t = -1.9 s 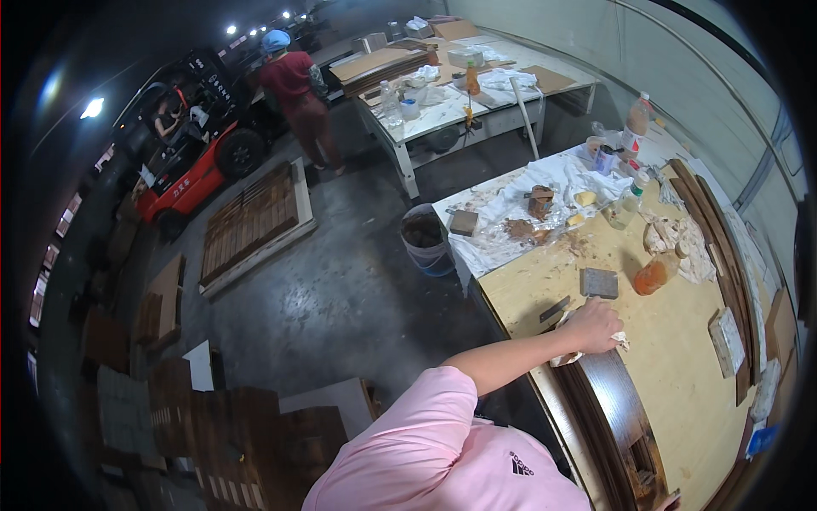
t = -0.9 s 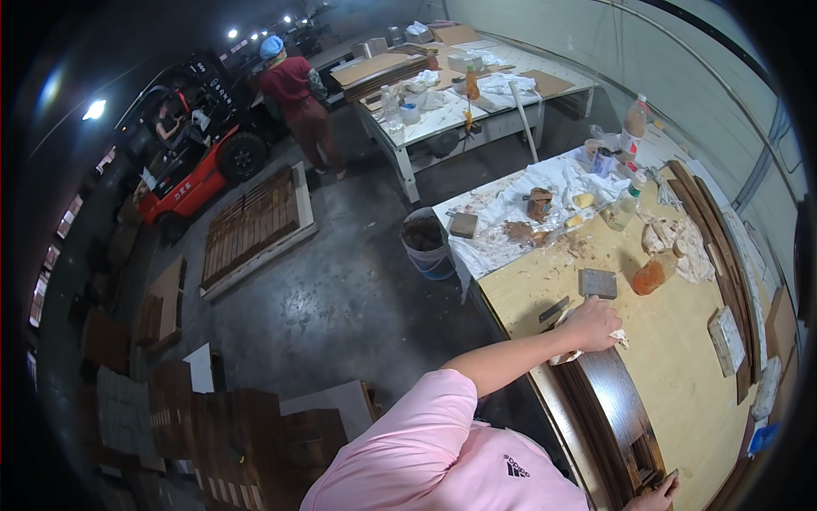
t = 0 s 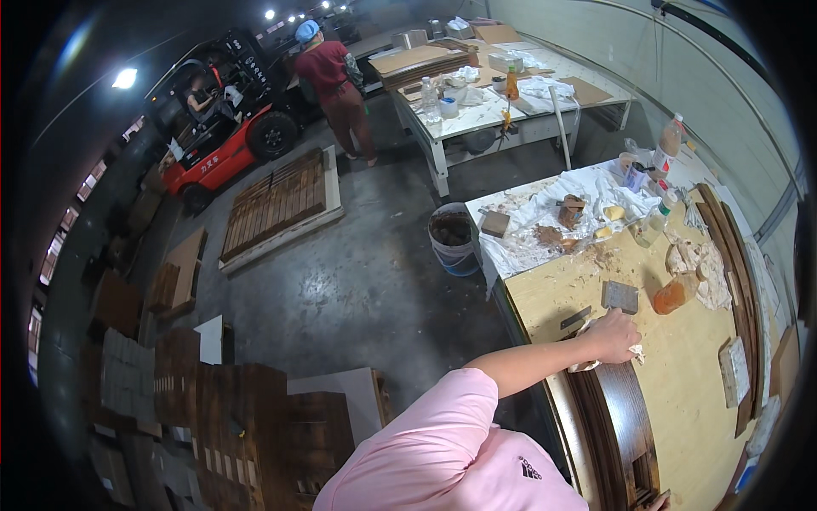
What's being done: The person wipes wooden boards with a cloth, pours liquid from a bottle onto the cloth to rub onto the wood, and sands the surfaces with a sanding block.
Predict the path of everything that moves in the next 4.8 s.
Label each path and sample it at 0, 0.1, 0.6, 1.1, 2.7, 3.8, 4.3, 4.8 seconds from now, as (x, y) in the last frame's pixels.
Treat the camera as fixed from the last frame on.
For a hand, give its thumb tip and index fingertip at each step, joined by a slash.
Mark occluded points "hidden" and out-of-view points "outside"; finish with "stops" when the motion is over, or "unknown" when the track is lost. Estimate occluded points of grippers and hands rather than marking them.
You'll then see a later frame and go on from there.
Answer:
stained white cloth: (633, 351) (634, 351) (634, 351) (633, 352) (616, 330) (662, 408) outside outside
small sanding pad: (663, 498) (663, 498) (662, 498) (662, 497) outside outside stops
left hand: (627, 355)/(624, 346) (627, 354)/(624, 346) (627, 354)/(624, 346) (627, 354)/(624, 346) (617, 331)/(617, 323) (663, 410)/(669, 404) outside outside
right hand: (667, 490)/(662, 495) (668, 489)/(661, 496) (665, 489)/(663, 492) (664, 489)/(662, 492) outside outside outside outside

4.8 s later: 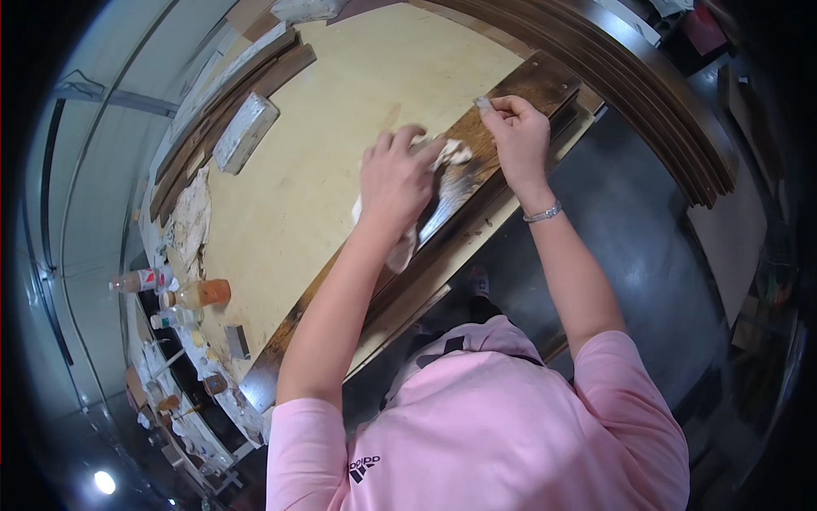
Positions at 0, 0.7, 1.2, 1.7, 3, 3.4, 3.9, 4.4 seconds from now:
stained white cloth: (434, 169) (380, 292) (316, 354) (271, 347) (298, 336) (298, 284) hidden hidden
small sanding pad: (483, 105) (498, 97) (368, 208) (378, 193) (244, 380) (266, 371) stops
left hand: (422, 169)/(441, 141) (371, 306)/(383, 272) (317, 371)/(305, 354) (275, 364)/(262, 350) (247, 388)/(236, 388) (248, 364)/(238, 364) (274, 319)/(278, 323) (273, 322)/(279, 327)
right hand: (478, 102)/(483, 111) (495, 98)/(496, 103) (355, 217)/(361, 213) (370, 203)/(373, 199) (307, 325)/(274, 300) (312, 285)/(287, 278) (339, 231)/(347, 208) (414, 135)/(430, 122)

